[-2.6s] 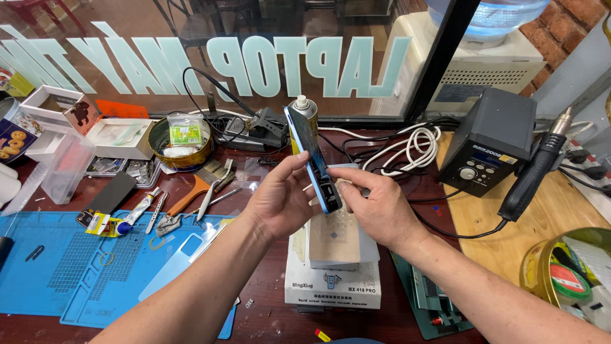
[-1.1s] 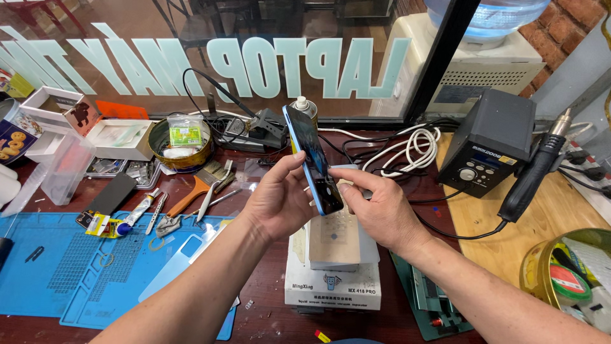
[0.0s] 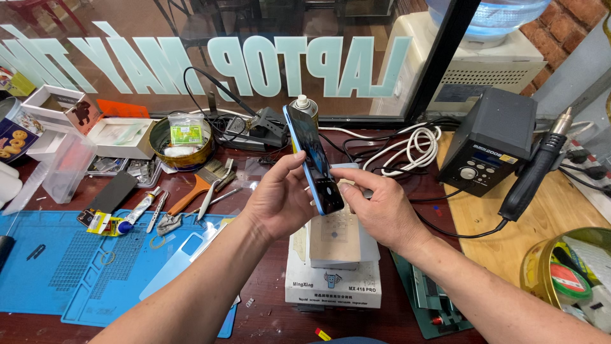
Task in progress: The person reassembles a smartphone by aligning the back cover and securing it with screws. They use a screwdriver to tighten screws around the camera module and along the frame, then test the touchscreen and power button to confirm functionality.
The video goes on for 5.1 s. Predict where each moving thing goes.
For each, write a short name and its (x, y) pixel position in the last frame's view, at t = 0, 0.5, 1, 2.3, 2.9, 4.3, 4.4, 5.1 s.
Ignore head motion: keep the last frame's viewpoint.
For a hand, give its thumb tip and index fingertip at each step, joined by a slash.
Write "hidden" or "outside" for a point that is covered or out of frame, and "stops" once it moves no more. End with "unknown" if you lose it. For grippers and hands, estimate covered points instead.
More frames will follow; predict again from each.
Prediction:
left hand: (301, 153)/(317, 164) (302, 152)/(317, 164) (302, 152)/(318, 164) (302, 151)/(312, 163) (301, 153)/(309, 162) (306, 157)/(311, 163) (306, 157)/(312, 164) (310, 162)/(313, 165)
right hand: (342, 187)/(331, 171) (342, 186)/(330, 170) (341, 187)/(327, 173) (349, 192)/(337, 181) (345, 197)/(334, 185) (343, 197)/(338, 182) (343, 197)/(338, 181) (325, 208)/(336, 176)

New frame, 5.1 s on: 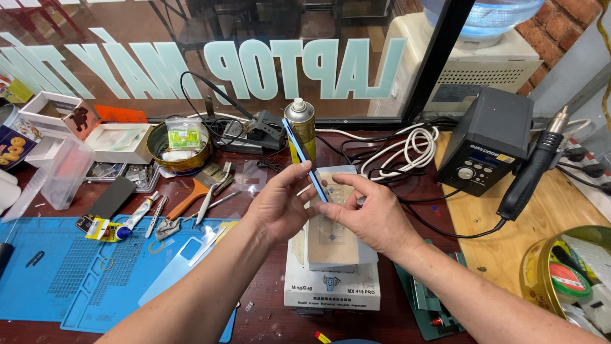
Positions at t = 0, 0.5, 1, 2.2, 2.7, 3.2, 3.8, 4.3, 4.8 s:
blue smartphone: (307, 165) (307, 166) (308, 166) (307, 167) (306, 168) (306, 166) (302, 153) (309, 169) (310, 166)
silver precision screwdriver: (361, 202) (360, 205) (362, 207) (365, 212) (366, 214) (367, 211) (359, 209) (378, 159) (377, 195)
left hand: (307, 165)/(310, 168) (304, 164)/(309, 169) (305, 163)/(309, 168) (305, 163)/(309, 166) (303, 164)/(307, 167) (304, 162)/(309, 167) (282, 131)/(319, 142) (288, 141)/(335, 159) (290, 140)/(326, 153)
right hand: (323, 211)/(333, 178) (327, 206)/(333, 189) (342, 207)/(330, 192) (347, 209)/(338, 203) (348, 215)/(340, 197) (333, 213)/(336, 194) (319, 207)/(321, 184) (342, 151)/(353, 117) (335, 200)/(331, 170)

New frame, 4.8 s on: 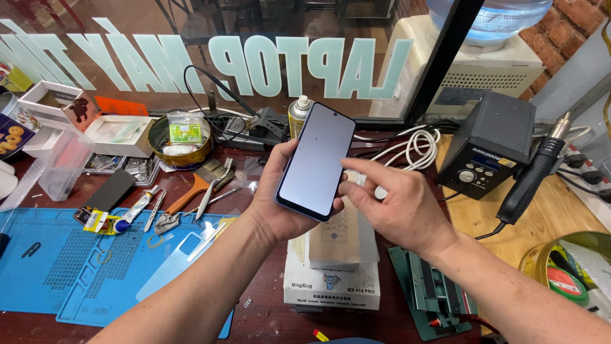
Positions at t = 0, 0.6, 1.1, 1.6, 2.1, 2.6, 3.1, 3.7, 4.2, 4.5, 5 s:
blue smartphone: (316, 161) (323, 162) (316, 164) (331, 192) (321, 200) (323, 209) stops
silver precision screwdriver: (380, 192) (360, 190) (391, 178) (396, 191) (398, 168) (269, 192) (226, 211) (257, 201) (367, 158) (380, 155) (373, 152)
left hand: (295, 135)/(330, 149) (302, 139)/(338, 155) (300, 139)/(338, 163) (345, 209)/(313, 191) (344, 217)/(302, 200) (206, 239)/(207, 242) (164, 248)/(165, 243) (150, 243)/(149, 245) (263, 187)/(267, 182) (309, 174)/(316, 168) (310, 166)/(315, 159)
right hand: (339, 196)/(334, 167) (312, 209)/(330, 142) (364, 174)/(365, 162) (381, 196)/(377, 187) (412, 133)/(405, 140) (278, 178)/(281, 170) (234, 199)/(233, 203) (254, 189)/(271, 177) (366, 152)/(380, 120) (390, 145)/(399, 109) (379, 141)/(387, 110)

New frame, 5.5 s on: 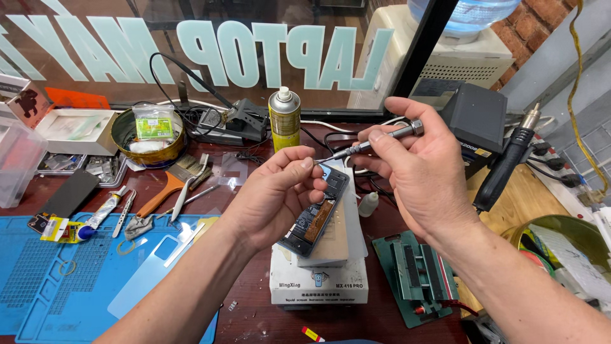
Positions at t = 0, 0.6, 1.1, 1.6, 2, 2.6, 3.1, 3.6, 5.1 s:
blue smartphone: (314, 210) (316, 209) (315, 211) (318, 206) (319, 201) (316, 205) (302, 212) (219, 230) (219, 230)
silver precision screwdriver: (370, 144) (349, 149) (339, 155) (334, 156) (330, 153) (325, 148) (324, 137) (249, 180) (272, 143)
left hand: (307, 159)/(311, 154) (306, 185)/(329, 157) (300, 193)/(327, 161) (318, 210)/(317, 188) (335, 232)/(322, 198) (331, 233)/(321, 199) (324, 213)/(308, 192) (150, 251)/(149, 253) (222, 175)/(230, 167)
right hand: (376, 132)/(384, 104) (343, 153)/(336, 129) (336, 158)/(328, 137) (322, 163)/(318, 142) (327, 168)/(318, 154) (324, 163)/(319, 142) (319, 140)/(317, 103) (248, 165)/(255, 147) (273, 129)/(290, 95)

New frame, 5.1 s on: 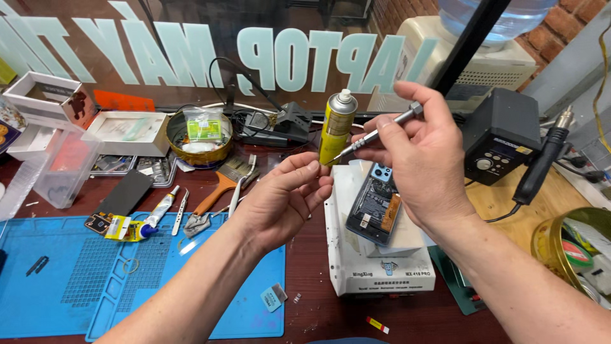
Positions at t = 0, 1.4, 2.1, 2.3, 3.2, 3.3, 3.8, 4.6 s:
blue smartphone: (378, 204) (403, 200) (394, 200) (396, 199) (396, 197) (394, 198) (393, 196) (391, 202)
silver precision screwdriver: (376, 133) (407, 133) (390, 140) (390, 138) hidden hidden hidden (379, 138)
left hand: (312, 166)/(314, 159) (367, 170)/(379, 146) (356, 184)/(372, 153) (364, 182)/(366, 155) (379, 203)/(365, 173) stops
right hand: (384, 119)/(394, 89) (404, 130)/(398, 106) (387, 144)/(378, 124) (383, 149)/(381, 127) (385, 149)/(376, 138) (385, 149)/(376, 139) (382, 150)/(378, 136) (381, 147)/(379, 130)

